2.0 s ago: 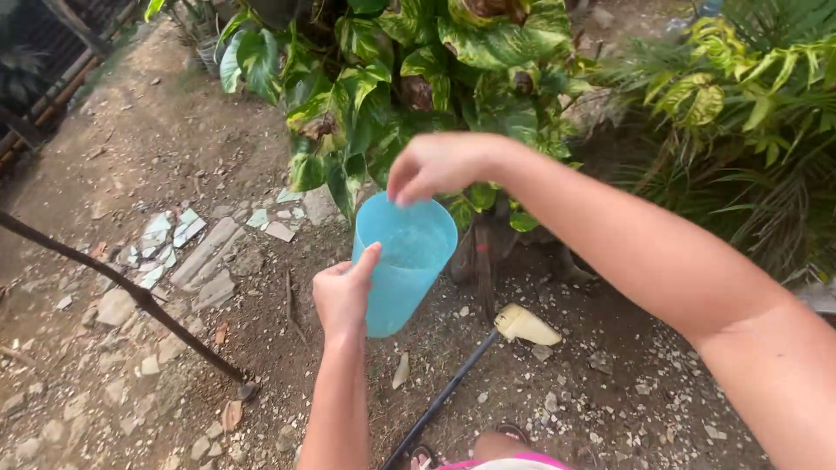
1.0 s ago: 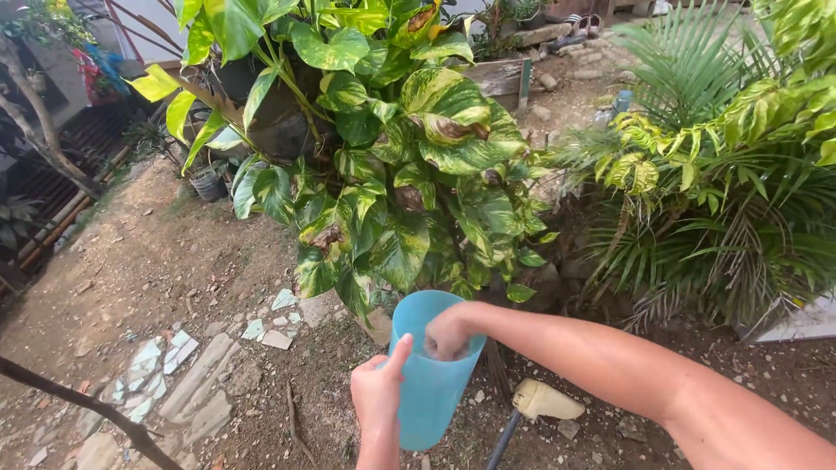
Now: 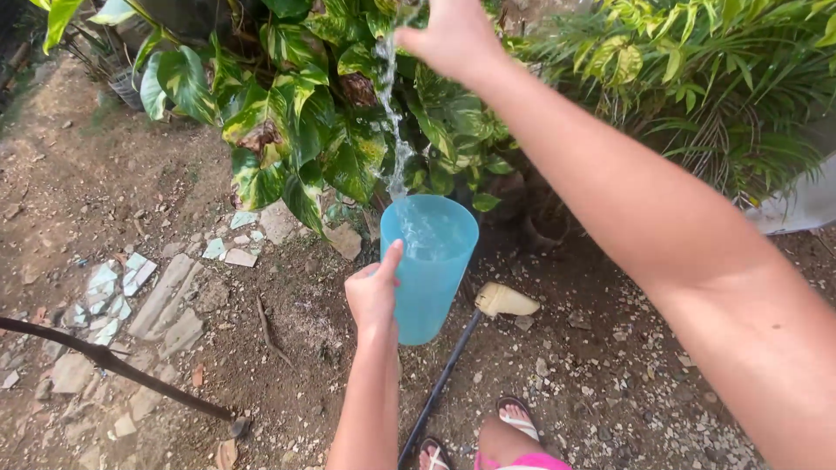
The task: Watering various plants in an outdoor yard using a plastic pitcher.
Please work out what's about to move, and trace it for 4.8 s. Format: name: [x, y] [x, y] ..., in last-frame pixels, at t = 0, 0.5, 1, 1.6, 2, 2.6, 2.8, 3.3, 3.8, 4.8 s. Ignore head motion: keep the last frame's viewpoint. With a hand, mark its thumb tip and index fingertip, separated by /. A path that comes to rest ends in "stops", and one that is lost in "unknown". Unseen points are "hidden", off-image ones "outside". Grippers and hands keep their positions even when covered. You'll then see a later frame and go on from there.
translucent blue plastic pitcher: [427, 268] [423, 278] [432, 281] [482, 260] [513, 229] [530, 224] [530, 215] [544, 235] [532, 219] [502, 235]
left hand: [405, 246]/[400, 279] [405, 256]/[397, 292] [414, 270]/[409, 289] [463, 248]/[460, 268] [498, 224]/[493, 253] [519, 217]/[515, 246] [522, 211]/[514, 241] [526, 226]/[526, 256] [527, 211]/[515, 239] [480, 229]/[483, 257]
right hand: [402, 39]/outside [432, 280]/[433, 279] [440, 166]/[435, 167] [468, 67]/[472, 13] [509, 200]/[510, 200] [505, 40]/[527, 4] [531, 120]/[522, 101] [504, 17]/outside [517, 230]/[529, 235] [470, 52]/[433, 64]

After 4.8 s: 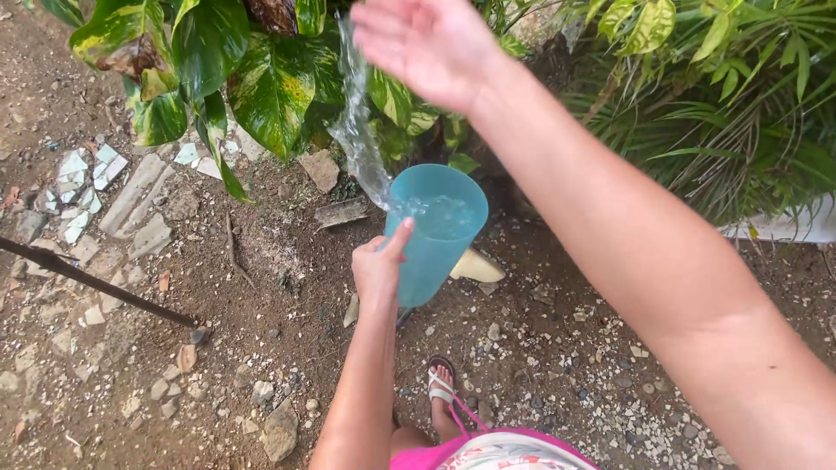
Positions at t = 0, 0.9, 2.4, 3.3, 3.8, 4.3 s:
translucent blue plastic pitcher: [432, 232] [334, 267] outside outside outside outside
left hand: [406, 223]/[407, 253] [311, 263]/[317, 296] outside outside outside outside

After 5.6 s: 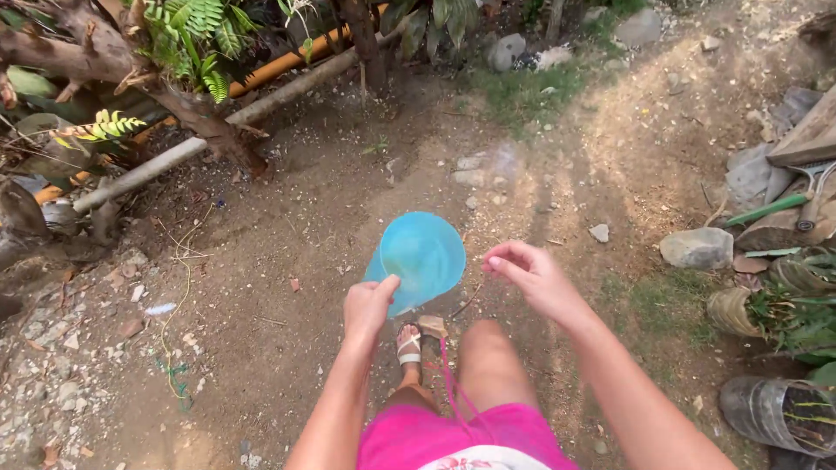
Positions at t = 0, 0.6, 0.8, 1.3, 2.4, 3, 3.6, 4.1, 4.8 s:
translucent blue plastic pitcher: [418, 262] [403, 34] outside outside outside outside outside outside outside
left hand: [400, 283]/[395, 305] [396, 44]/[388, 76] outside/[367, 17] outside/[313, 5] outside outside outside outside outside
right hand: [493, 262]/[485, 257] [389, 44]/[382, 43] [369, 23]/[379, 32] outside outside outside outside outside/[368, 1] [375, 4]/[371, 7]

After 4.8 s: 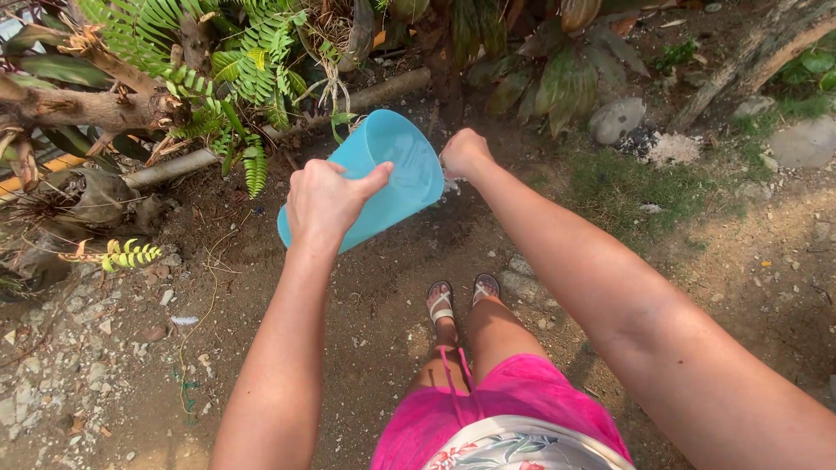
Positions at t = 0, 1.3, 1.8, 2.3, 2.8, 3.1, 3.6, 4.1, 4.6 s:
translucent blue plastic pitcher: [372, 181] [368, 154] [359, 129] [357, 107] [352, 91] [370, 128] [375, 167] [442, 170] [499, 149]
left hand: [385, 163]/[344, 208] [382, 127]/[334, 180] [377, 101]/[324, 148] [374, 72]/[339, 115] [371, 68]/[332, 110] [398, 116]/[350, 143] [406, 163]/[342, 168] [431, 173]/[403, 187] [476, 133]/[468, 175]
right hand: [450, 162]/[443, 164] [423, 90]/[416, 100] [417, 82]/[417, 99] [408, 61]/[404, 72] [416, 68]/[406, 77] [432, 111]/[431, 128] [423, 151]/[422, 170] [456, 146]/[443, 141] outside

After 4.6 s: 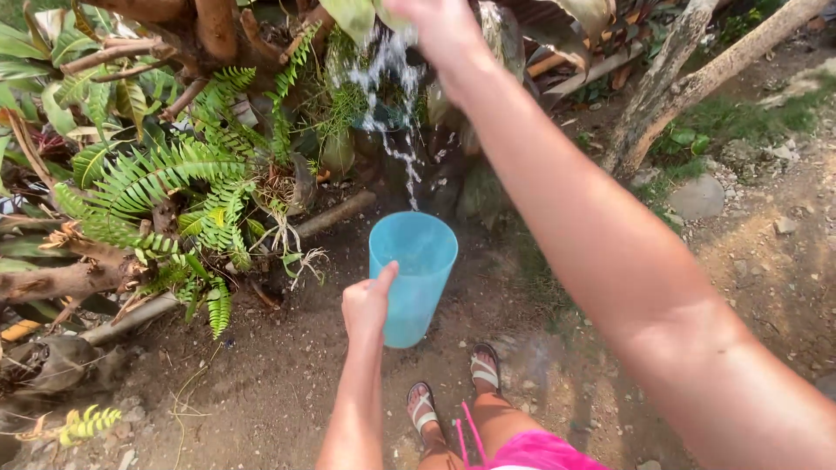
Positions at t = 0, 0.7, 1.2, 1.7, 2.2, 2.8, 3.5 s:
translucent blue plastic pitcher: [411, 275] [428, 253] [455, 188] [427, 206] [443, 214] [481, 199] [472, 216]
left hand: [390, 266]/[391, 299] [417, 237]/[409, 260] [450, 192]/[424, 207] [414, 198]/[413, 228] [455, 204]/[427, 237] [491, 203]/[454, 215] [479, 216]/[457, 233]
right hand: [409, 40]/[410, 58] [406, 170]/[401, 161] [444, 175]/[435, 171] outside [438, 223]/[432, 217] [511, 80]/[498, 86] [497, 55]/[500, 32]

